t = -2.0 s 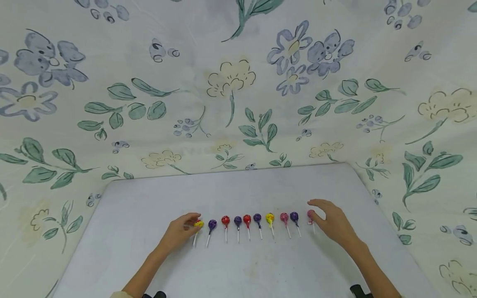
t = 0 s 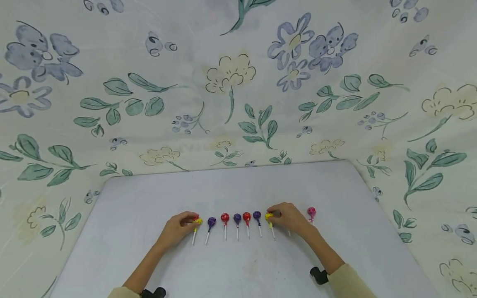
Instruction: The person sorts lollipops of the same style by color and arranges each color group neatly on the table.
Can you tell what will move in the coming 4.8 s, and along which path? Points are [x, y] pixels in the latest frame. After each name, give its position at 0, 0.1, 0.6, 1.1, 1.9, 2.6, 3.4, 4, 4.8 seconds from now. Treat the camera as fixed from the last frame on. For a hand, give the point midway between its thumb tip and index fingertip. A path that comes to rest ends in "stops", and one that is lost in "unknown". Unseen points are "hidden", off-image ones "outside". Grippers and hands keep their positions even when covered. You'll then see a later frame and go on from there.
yellow lollipop: [198, 224] [198, 224] [189, 218] [178, 214] stops
yellow lollipop: [269, 219] [269, 218] [269, 219] [269, 219] [259, 209] [228, 205] [197, 209] [187, 212] [185, 213]
left hand: [187, 219] [187, 218] [178, 212] [167, 208] stops
right hand: [255, 215] [255, 215] [254, 215] [255, 215] [245, 205] [216, 201] [185, 205] [177, 208] [176, 209]

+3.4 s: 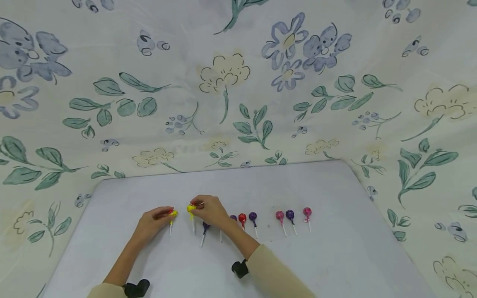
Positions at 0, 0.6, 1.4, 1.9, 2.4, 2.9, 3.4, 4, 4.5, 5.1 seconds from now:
yellow lollipop: [192, 211] [182, 215] stops
right hand: [180, 207] [172, 210] [171, 211] [171, 211] [170, 211] [171, 210] [179, 203] [196, 197] [222, 201] [237, 210]

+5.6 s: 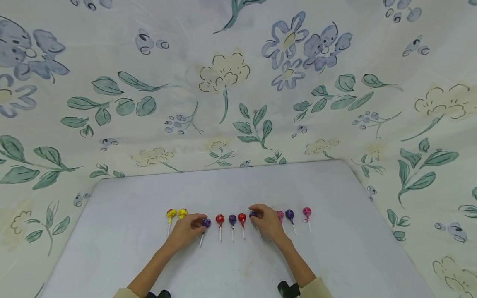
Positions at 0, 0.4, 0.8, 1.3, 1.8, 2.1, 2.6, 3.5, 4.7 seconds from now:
purple lollipop: [206, 226] [206, 226] [205, 229] [187, 237] [164, 243] stops
purple lollipop: [253, 217] [254, 217] [254, 218] [254, 218] [254, 217] [254, 217] [254, 218] [242, 215] [191, 236]
left hand: [195, 222] [195, 222] [194, 225] [177, 231] [156, 238] stops
right hand: [239, 212] [239, 212] [240, 212] [240, 213] [240, 213] [240, 213] [240, 214] [229, 210] [179, 231]

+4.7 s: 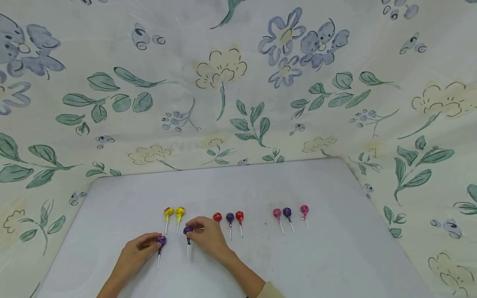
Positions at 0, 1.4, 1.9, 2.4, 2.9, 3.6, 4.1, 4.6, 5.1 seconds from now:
purple lollipop: [188, 233] [171, 238] [172, 241] stops
left hand: [151, 238] [150, 236] [150, 237] [151, 238] [150, 238] [148, 235] [156, 224] [182, 218] [198, 215]
right hand: [176, 228] [161, 234] [161, 237] [161, 238] [160, 238] [168, 227] [182, 218] [208, 209] [223, 210]

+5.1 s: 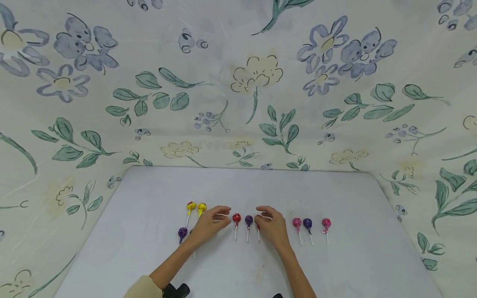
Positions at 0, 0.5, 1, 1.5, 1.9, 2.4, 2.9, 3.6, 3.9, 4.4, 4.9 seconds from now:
red lollipop: [236, 221] [236, 221] [237, 221] [236, 221] [223, 223] [185, 242] [174, 258] stops
red lollipop: [258, 221] [258, 220] [258, 221] [258, 221] [258, 221] [258, 221] [260, 222] [238, 232] [218, 248] [200, 258] [195, 258]
left hand: [219, 214] [224, 214] [227, 215] [226, 217] [213, 219] [178, 236] [165, 252] stops
right hand: [243, 212] [245, 215] [245, 217] [244, 217] [244, 217] [244, 217] [245, 218] [225, 228] [205, 243] [187, 254] [181, 252]

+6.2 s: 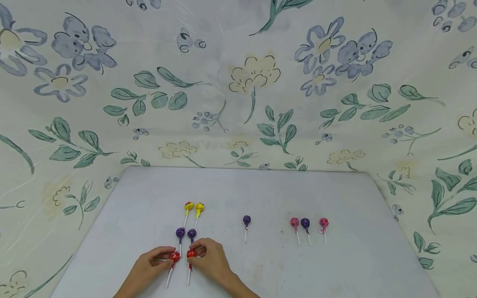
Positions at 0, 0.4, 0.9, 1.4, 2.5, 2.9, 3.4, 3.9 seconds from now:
left hand: [165, 252] [165, 252] [165, 251] [165, 251] [164, 236] [185, 225] [214, 219] [231, 215]
right hand: [178, 251] [178, 251] [178, 250] [179, 250] [191, 240] [211, 230] [233, 221] [254, 218]

